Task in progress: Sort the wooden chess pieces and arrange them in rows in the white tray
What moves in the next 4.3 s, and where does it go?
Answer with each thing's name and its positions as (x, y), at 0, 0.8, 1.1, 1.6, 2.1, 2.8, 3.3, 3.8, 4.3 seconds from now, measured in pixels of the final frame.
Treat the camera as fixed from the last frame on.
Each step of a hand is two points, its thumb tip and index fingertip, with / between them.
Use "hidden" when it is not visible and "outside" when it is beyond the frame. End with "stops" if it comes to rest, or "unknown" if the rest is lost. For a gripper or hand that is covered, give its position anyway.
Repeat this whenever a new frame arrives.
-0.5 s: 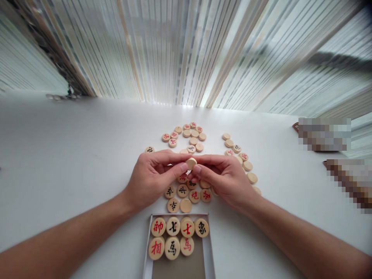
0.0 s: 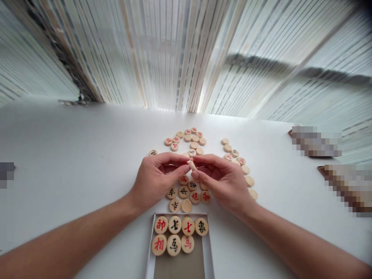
round wooden chess piece with red horse character: (192, 166) (194, 166) (196, 168) (195, 252) (190, 246) stops
left hand: (194, 169)/(192, 161) (196, 176)/(195, 164) (199, 179)/(196, 169) (166, 184)/(171, 170) (163, 204)/(171, 188) (163, 202)/(172, 188) (164, 196)/(171, 185) (173, 187)/(181, 181) (158, 126)/(164, 121)
right hand: (192, 176)/(194, 161) (195, 173)/(191, 164) (196, 176)/(192, 169) (204, 276)/outside (200, 272)/(190, 264) (203, 274)/(189, 259) (205, 273)/(192, 262) (209, 269)/(194, 264) (209, 170)/(206, 173)

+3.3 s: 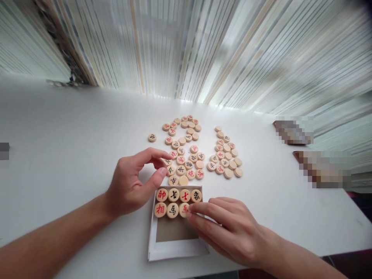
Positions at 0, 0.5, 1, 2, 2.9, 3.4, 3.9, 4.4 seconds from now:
left hand: (163, 169)/(170, 159) (172, 161)/(178, 155) (157, 108)/(162, 103) (151, 139)/(155, 142) stops
right hand: (198, 222)/(187, 217) (200, 218)/(189, 215) (203, 145)/(200, 150) (198, 141)/(196, 147) (201, 138)/(201, 144) stops

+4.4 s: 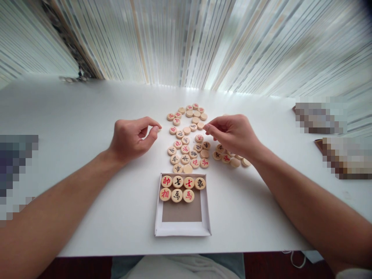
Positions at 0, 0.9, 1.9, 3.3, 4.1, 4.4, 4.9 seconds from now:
left hand: (156, 129)/(159, 132) (157, 122)/(160, 124) (179, 134)/(179, 129) (184, 132)/(186, 131) (168, 115)/(169, 121) stops
right hand: (206, 127)/(206, 135) (205, 124)/(205, 133) (206, 125)/(204, 132) (203, 129)/(203, 137) (214, 115)/(212, 121) (226, 116)/(224, 118) (208, 150)/(204, 147)

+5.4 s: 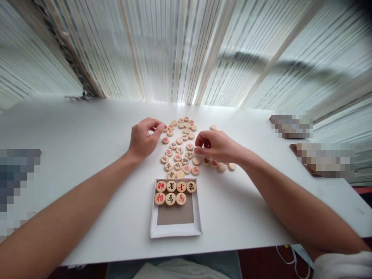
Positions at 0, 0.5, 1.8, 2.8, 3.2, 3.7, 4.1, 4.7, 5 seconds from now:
round wooden chess piece with black chariot character: (198, 149) (193, 136) (180, 146) stops
left hand: (162, 126)/(165, 129) (175, 101)/(178, 104) (181, 147)/(184, 145) (185, 153)/(187, 145) (181, 149)/(183, 144) (185, 156)/(183, 141) (186, 158)/(187, 146) (183, 151)/(182, 146) (185, 153)/(183, 145)
right hand: (196, 151)/(197, 149) (194, 136)/(191, 133) (181, 147)/(180, 144) (181, 150)/(183, 147) (181, 145)/(178, 142) (180, 153)/(178, 140) (179, 152)/(182, 148) (180, 153)/(179, 142) (181, 153)/(180, 144)

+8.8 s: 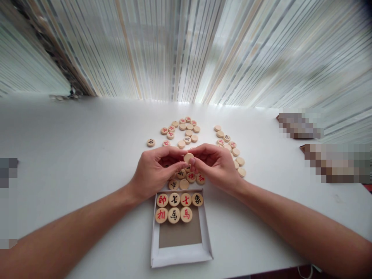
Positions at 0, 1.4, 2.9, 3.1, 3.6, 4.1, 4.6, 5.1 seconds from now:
round wooden chess piece with black chariot character: (189, 158) (186, 162) (183, 164) (184, 162) (195, 156) (208, 202) (202, 225) (199, 218)
left hand: (193, 168)/(189, 154) (188, 160)/(192, 152) (187, 167)/(188, 150) (186, 165)/(187, 149) (177, 158)/(182, 148) (182, 183)/(195, 164) (183, 186)/(197, 171) (183, 188)/(196, 182)
right hand: (186, 163)/(187, 157) (185, 168)/(182, 158) (185, 171)/(181, 161) (185, 169)/(182, 159) (191, 164)/(192, 151) (207, 209)/(205, 197) (206, 231)/(200, 221) (203, 224)/(200, 222)

